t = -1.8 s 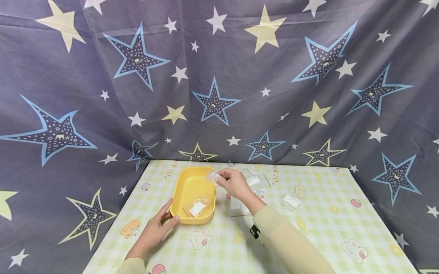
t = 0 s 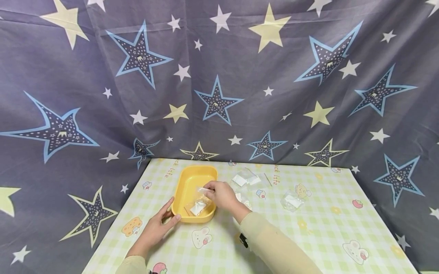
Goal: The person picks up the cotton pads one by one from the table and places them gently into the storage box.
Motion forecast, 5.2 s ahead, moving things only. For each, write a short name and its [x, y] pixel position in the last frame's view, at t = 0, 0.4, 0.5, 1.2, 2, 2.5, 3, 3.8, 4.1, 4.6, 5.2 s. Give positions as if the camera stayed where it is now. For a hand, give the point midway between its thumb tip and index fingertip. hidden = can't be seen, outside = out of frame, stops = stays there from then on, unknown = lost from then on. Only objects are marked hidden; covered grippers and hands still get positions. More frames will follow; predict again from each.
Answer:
cotton pad in clear plastic bag: [203, 191] [199, 193] [196, 198] [198, 200] stops
right hand: [199, 190] [198, 191] [197, 191] [198, 192] [203, 186] [208, 185] [214, 184] [226, 187] [231, 188] [236, 191] [238, 193]

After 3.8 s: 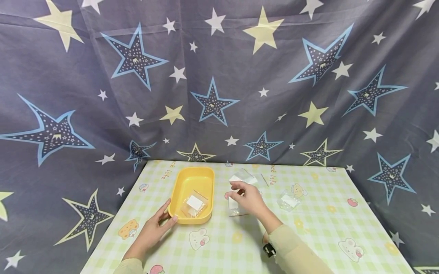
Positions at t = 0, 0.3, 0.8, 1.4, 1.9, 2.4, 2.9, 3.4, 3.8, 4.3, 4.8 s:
right hand: [223, 187] [228, 189] [233, 192] [235, 194] [234, 195] [231, 198] [229, 200] [227, 202] stops

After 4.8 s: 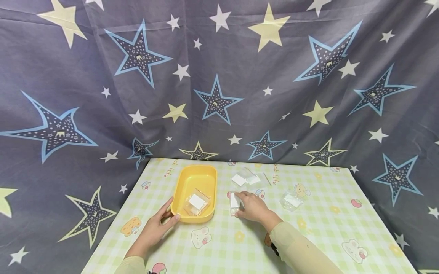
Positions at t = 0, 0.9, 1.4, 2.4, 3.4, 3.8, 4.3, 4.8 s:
cotton pad in clear plastic bag: [237, 202] [237, 202] [236, 204] [235, 205] [237, 204] [238, 199] [239, 194] [237, 190]
right hand: [229, 203] [230, 203] [230, 203] [230, 204] [233, 200] [234, 195] [236, 191] [234, 186]

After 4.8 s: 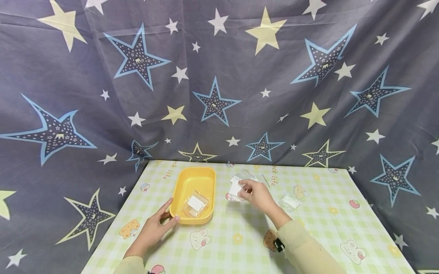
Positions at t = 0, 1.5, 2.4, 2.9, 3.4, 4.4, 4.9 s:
cotton pad in clear plastic bag: [235, 191] [228, 183] [219, 183] [217, 183] [214, 185] [211, 187] [210, 189]
right hand: [233, 187] [225, 181] [216, 180] [213, 180] [210, 182] [208, 185] [207, 185]

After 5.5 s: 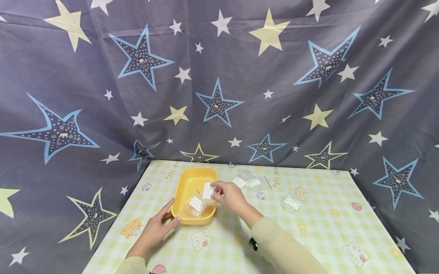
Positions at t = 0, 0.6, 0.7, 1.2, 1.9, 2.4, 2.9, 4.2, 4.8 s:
cotton pad in clear plastic bag: [209, 193] [205, 195] [205, 195] [203, 201] [202, 202] [200, 204] stops
right hand: [206, 189] [202, 191] [202, 192] [201, 195] [200, 198] [199, 199] [197, 201] [198, 192] [211, 188]

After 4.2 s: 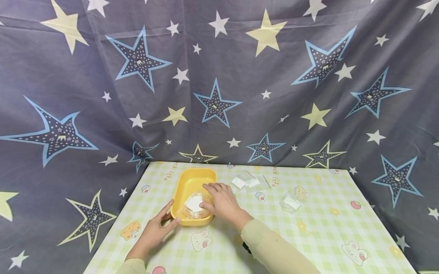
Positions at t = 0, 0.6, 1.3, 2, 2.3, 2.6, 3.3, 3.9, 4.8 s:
cotton pad in clear plastic bag: [292, 203] [292, 203] [292, 203] [292, 203] [290, 202] [289, 202] [289, 203] [289, 202] [277, 198]
right hand: [197, 193] [210, 189] [249, 187] [289, 200] [288, 202] [286, 204] [287, 205] [287, 205] [278, 200]

